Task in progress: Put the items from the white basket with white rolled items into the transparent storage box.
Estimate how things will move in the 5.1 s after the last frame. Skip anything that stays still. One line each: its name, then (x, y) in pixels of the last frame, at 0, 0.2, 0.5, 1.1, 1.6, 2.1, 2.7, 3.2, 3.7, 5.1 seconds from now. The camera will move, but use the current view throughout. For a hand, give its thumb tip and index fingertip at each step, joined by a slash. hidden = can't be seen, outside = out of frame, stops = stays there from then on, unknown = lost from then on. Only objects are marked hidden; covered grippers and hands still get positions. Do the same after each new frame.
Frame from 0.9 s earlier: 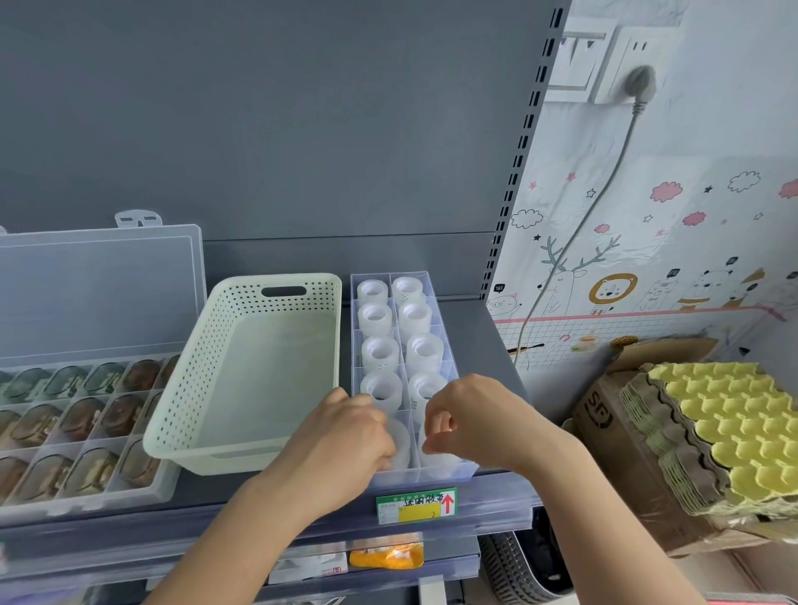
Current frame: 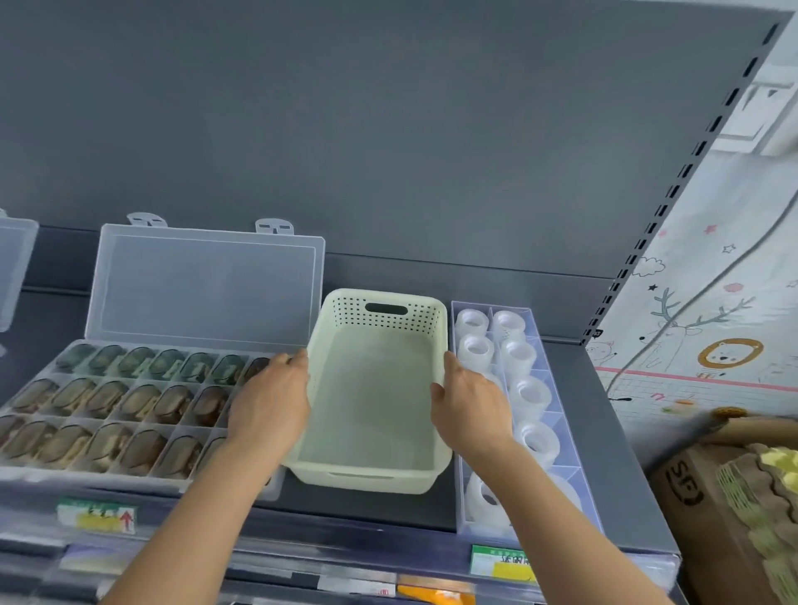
white perforated plastic basket: (374, 389) (373, 385) (363, 373) (127, 423) outside outside outside outside outside outside
left hand: (295, 370)/(301, 347) (297, 363)/(303, 340) (269, 354)/(273, 325) outside outside outside outside outside outside outside
right hand: (443, 379)/(448, 373) (447, 375)/(449, 368) (448, 349)/(450, 351) (246, 364)/(249, 362) outside outside outside outside outside outside

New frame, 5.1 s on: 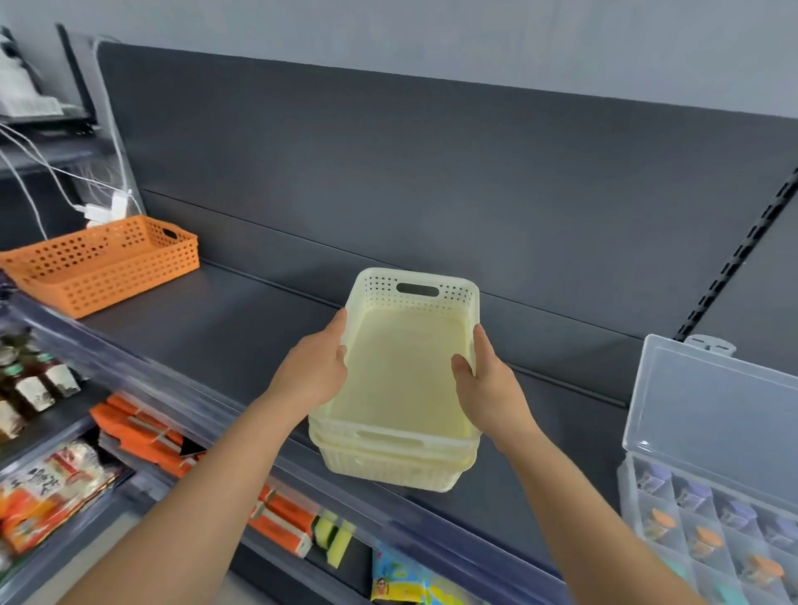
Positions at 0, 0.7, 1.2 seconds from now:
white perforated plastic basket: (401, 362) (207, 300) (204, 277)
pale yellow perforated plastic basket: (397, 418) (229, 358) (222, 329)
left hand: (337, 341)/(340, 300) (152, 281)/(162, 246) (166, 258)/(176, 233)
right hand: (458, 353)/(469, 321) (245, 285)/(268, 264) (234, 264)/(250, 258)

